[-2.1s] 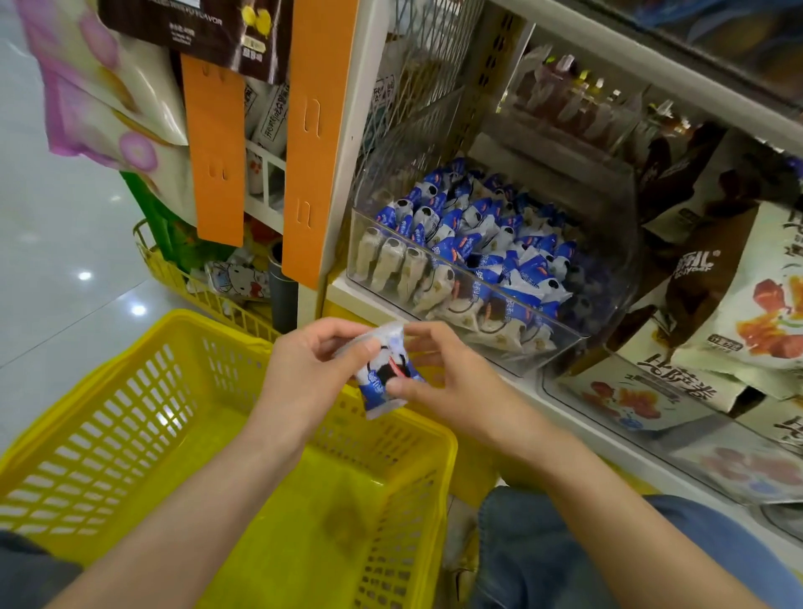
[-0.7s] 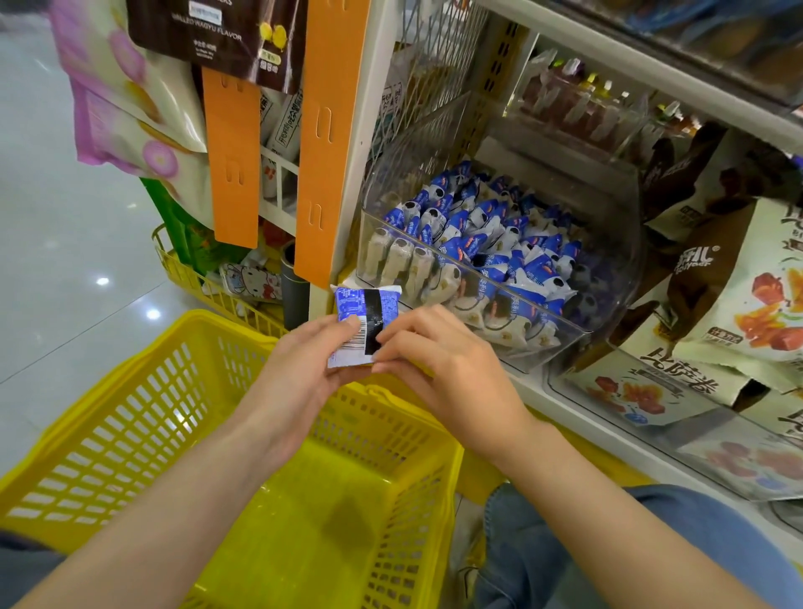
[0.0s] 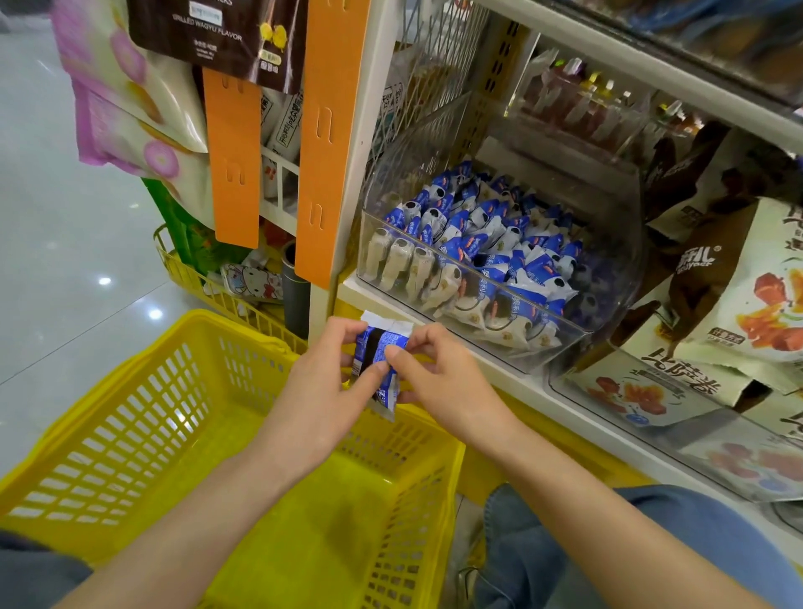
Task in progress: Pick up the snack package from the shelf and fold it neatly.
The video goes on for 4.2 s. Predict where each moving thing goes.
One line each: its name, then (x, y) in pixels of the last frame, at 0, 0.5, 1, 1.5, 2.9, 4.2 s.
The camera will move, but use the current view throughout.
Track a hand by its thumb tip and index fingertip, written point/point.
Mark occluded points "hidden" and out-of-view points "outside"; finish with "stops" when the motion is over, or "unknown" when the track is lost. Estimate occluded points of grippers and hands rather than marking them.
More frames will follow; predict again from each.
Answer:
blue and white cookie packet: (380, 360) (379, 369) (381, 367) (373, 348) (439, 279) (412, 266)
left hand: (386, 358)/(374, 322) (373, 351)/(373, 330) (368, 355)/(371, 336) (378, 338)/(387, 334) (449, 282)/(441, 263) (431, 309)/(437, 284)
right hand: (382, 345)/(394, 345) (378, 356)/(369, 345) (382, 348)/(381, 335) (381, 340)/(380, 319) (554, 324)/(540, 303) (521, 288)/(525, 295)

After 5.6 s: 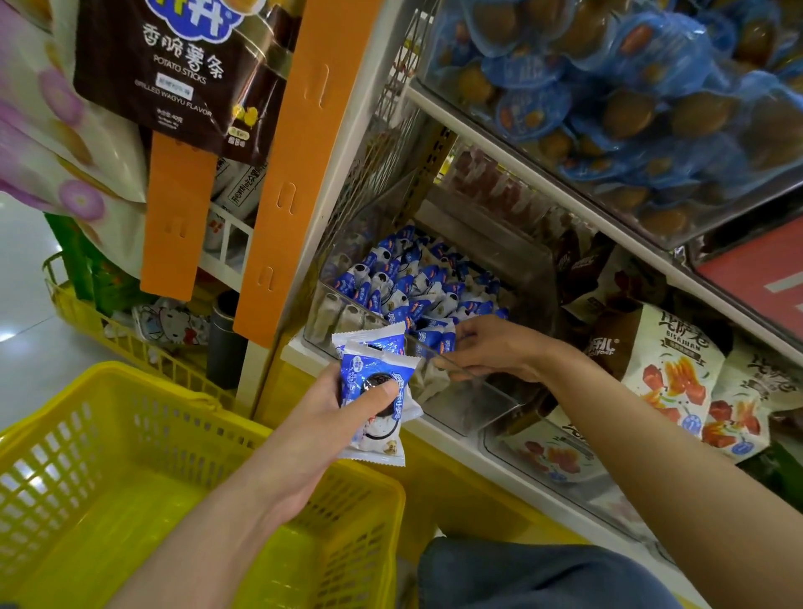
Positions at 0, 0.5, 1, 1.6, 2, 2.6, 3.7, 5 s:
blue and white cookie packet: (376, 344) (391, 358) (434, 364) (453, 371) (455, 367) (449, 380) hidden hidden
blue and white cookie packet: (374, 406) (383, 417) (385, 416) (364, 404) (366, 403) (362, 401) (353, 406) (363, 446)
left hand: (401, 388)/(394, 359) (409, 403)/(404, 372) (413, 405)/(414, 378) (380, 379)/(381, 366) (384, 379)/(384, 366) (380, 376)/(377, 363) (371, 380)/(368, 369) (375, 413)/(380, 408)
right hand: (432, 360)/(440, 350) (445, 308)/(448, 297) (432, 332)/(430, 337) (450, 350)/(464, 352) (435, 363)/(461, 344) (431, 366)/(456, 342) (407, 327)/(422, 333) (369, 401)/(366, 410)

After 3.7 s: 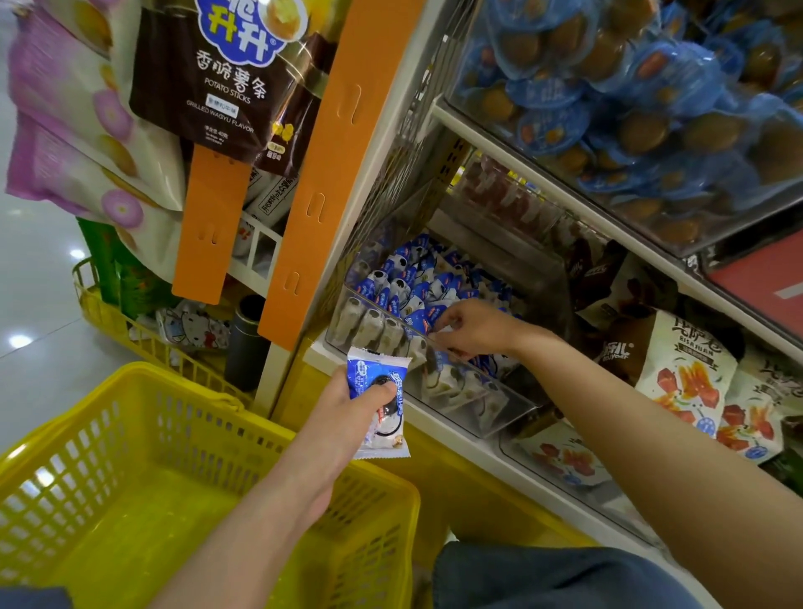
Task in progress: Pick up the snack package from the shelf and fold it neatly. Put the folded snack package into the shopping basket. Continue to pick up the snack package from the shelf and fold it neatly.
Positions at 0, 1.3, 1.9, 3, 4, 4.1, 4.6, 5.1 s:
blue and white cookie packet: (378, 404) (394, 444) (394, 445) (305, 557) (278, 605) stops
left hand: (395, 380)/(392, 369) (399, 411)/(402, 407) (373, 398)/(388, 409) (295, 539)/(293, 539) (299, 516)/(292, 483) (322, 478)/(321, 440) (362, 389)/(367, 360) (398, 333)/(403, 309)
right hand: (425, 331)/(438, 337) (393, 400)/(390, 408) (395, 392)/(397, 411) (414, 502)/(421, 496) (410, 510)/(411, 497) (408, 514)/(412, 491) (434, 404)/(418, 390) (396, 258)/(397, 249)

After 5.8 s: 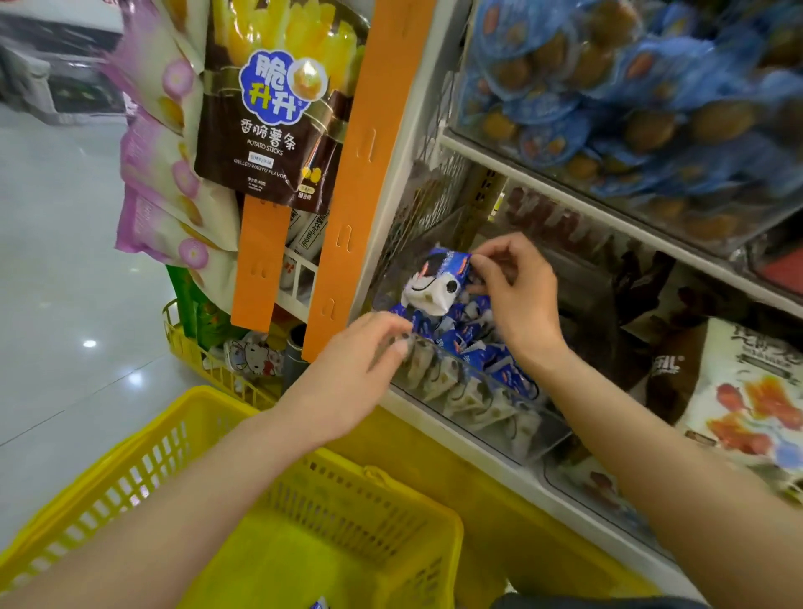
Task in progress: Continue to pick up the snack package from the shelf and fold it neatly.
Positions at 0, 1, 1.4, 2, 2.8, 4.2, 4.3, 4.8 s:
blue and white cookie packet: (437, 280) (353, 459) (380, 404) (360, 443) (361, 409) (365, 453) (363, 458) (350, 448)
left hand: (409, 338)/(423, 324) (363, 402)/(361, 427) (374, 426)/(362, 399) (361, 418)/(361, 428) (332, 392)/(368, 415) (370, 440)/(361, 431) (363, 437)/(365, 430) (331, 412)/(342, 406)
right hand: (475, 253)/(476, 255) (364, 419)/(364, 424) (413, 382)/(413, 391) (359, 426)/(357, 407) (368, 434)/(367, 429) (363, 428)/(361, 430) (359, 429)/(355, 431) (340, 439)/(343, 406)

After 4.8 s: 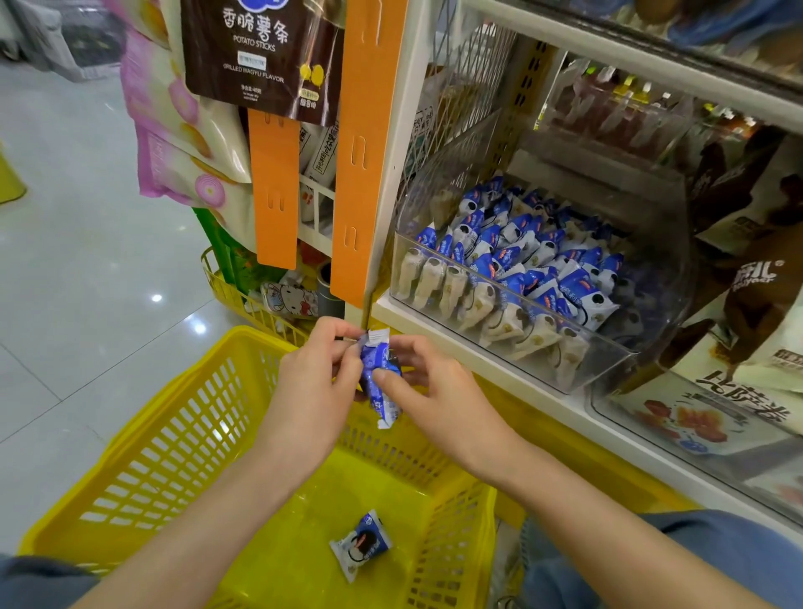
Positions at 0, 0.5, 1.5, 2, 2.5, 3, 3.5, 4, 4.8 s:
blue and white cookie packet: (379, 377) (392, 360) (398, 313) (363, 248) (358, 261) (379, 304) (428, 305) (482, 190) hidden
blue and white cookie packet: hidden hidden hidden hidden (487, 191) (401, 356) (415, 386) (369, 316) (371, 308)
left hand: (358, 342)/(368, 336) (375, 351)/(384, 354) (394, 322)/(398, 307) (357, 254)/(351, 241) (339, 252)/(363, 267) (344, 300)/(396, 317) (437, 354)/(439, 358) (377, 304)/(375, 295) (380, 294)/(375, 281)
right hand: (368, 367)/(370, 335) (391, 344)/(381, 328) (411, 306)/(414, 316) (476, 194)/(478, 212) (513, 162)/(512, 169) (427, 325)/(432, 331) (434, 295)/(439, 304) (485, 169)/(503, 173) (449, 201)/(457, 204)

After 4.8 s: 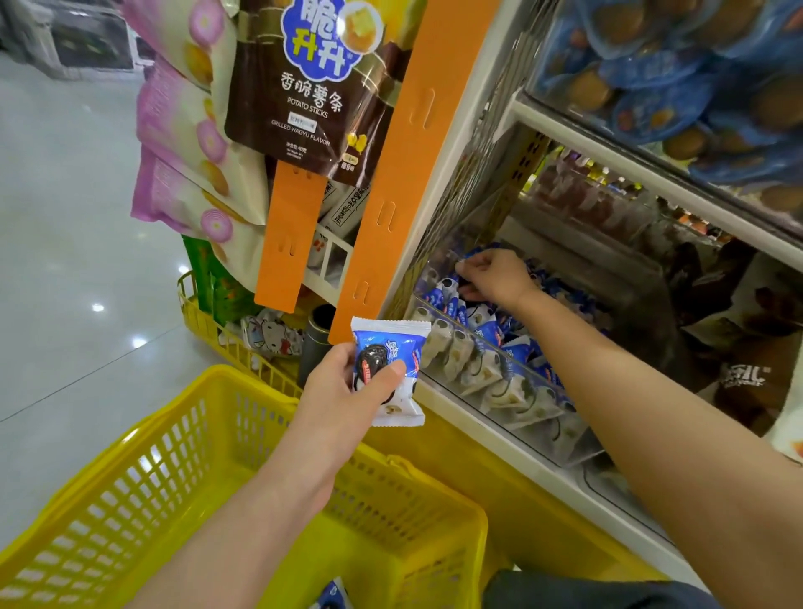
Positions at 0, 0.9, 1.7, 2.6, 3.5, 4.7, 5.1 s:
blue and white cookie packet: (386, 372) (396, 445) (397, 436) (408, 391) (401, 416) (407, 425) (397, 403)
left hand: (399, 359)/(392, 343) (399, 386)/(404, 408) (394, 396)/(413, 400) (363, 372)/(402, 407) (415, 414)/(405, 388) (387, 394)/(397, 372) (370, 391)/(387, 371)
right hand: (456, 264)/(460, 266) (403, 403)/(409, 408) (398, 421)/(400, 386) (429, 391)/(430, 390) (410, 398)/(418, 413) (396, 403)/(397, 383) (399, 396)/(396, 359)

